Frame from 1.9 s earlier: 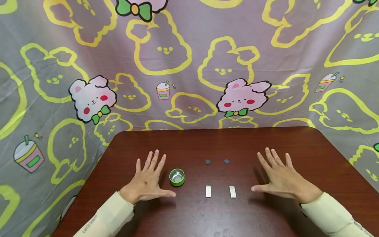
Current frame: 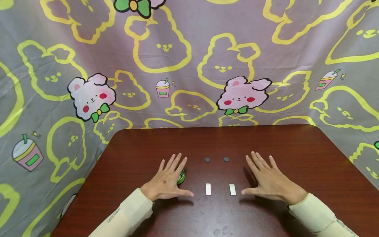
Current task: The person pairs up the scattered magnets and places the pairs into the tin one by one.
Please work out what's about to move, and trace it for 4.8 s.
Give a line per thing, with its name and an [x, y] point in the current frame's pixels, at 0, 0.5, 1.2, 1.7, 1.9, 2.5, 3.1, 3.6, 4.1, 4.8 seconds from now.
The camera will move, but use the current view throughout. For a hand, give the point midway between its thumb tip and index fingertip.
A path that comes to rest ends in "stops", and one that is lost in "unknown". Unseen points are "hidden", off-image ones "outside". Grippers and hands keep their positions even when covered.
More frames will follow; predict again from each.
silver rectangular magnet: [208, 189] [208, 189] [208, 189] [208, 189] [208, 189] [208, 189] [212, 188] [216, 187] stops
silver rectangular magnet: [233, 190] [233, 190] [233, 190] [233, 190] [233, 190] [232, 189] [230, 188] [226, 187] [223, 186] [223, 186]
right hand: [244, 174] [241, 178] [236, 182] [233, 184] [234, 183] [232, 189] [230, 189] [225, 188] [223, 187] [221, 188]

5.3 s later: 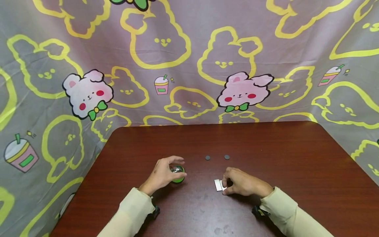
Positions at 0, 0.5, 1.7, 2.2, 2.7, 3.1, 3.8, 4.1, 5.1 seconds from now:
silver rectangular magnet: [218, 185] [218, 185] [213, 175] [201, 167] [193, 167] [186, 170] [180, 172] [178, 173] hidden
silver rectangular magnet: [223, 185] [224, 185] [218, 175] [207, 167] [198, 167] [192, 169] [185, 172] [182, 172] hidden
left hand: [185, 168] [178, 170] [177, 175] stops
right hand: [223, 191] [223, 188] [217, 178] [207, 170] [198, 170] [191, 173] [185, 175] [184, 173] [183, 173]

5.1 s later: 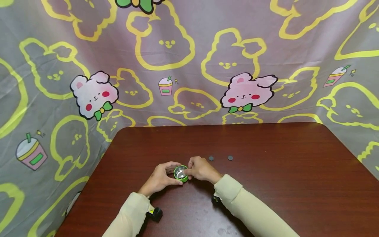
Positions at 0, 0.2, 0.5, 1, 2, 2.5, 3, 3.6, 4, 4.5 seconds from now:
dark gray round magnet: [230, 158] [230, 158] [230, 158] [230, 158] [230, 158] [230, 158] [230, 158] [228, 159] [225, 161] [222, 162]
left hand: [182, 175] [182, 175] [182, 175] [183, 175] [202, 160] [210, 159] [213, 159] [213, 160] [217, 161] [218, 161]
right hand: [186, 173] [185, 175] [184, 177] [186, 176] [216, 167] [228, 160] [231, 159] [229, 160] [226, 161] [223, 163]

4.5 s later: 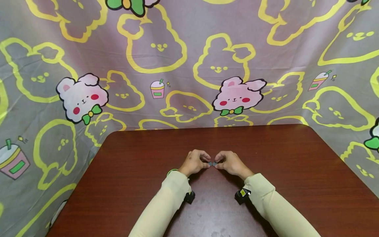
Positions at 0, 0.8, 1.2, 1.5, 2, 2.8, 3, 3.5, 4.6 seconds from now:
dark gray round magnet: [210, 164] [210, 164] [210, 164] [210, 163] [209, 165] [211, 164] [211, 164] [211, 164] [202, 161]
dark gray round magnet: [215, 164] [215, 163] [215, 164] [215, 163] [214, 164] [214, 162] [214, 162] [213, 162] [204, 159]
left hand: [211, 164] [201, 161] [189, 161] [180, 165] [175, 167] [175, 174] [176, 176] [175, 179] unknown
right hand: [216, 165] [215, 165] [214, 166] [215, 166] [215, 165] [216, 162] [215, 162] [214, 163] [206, 159]

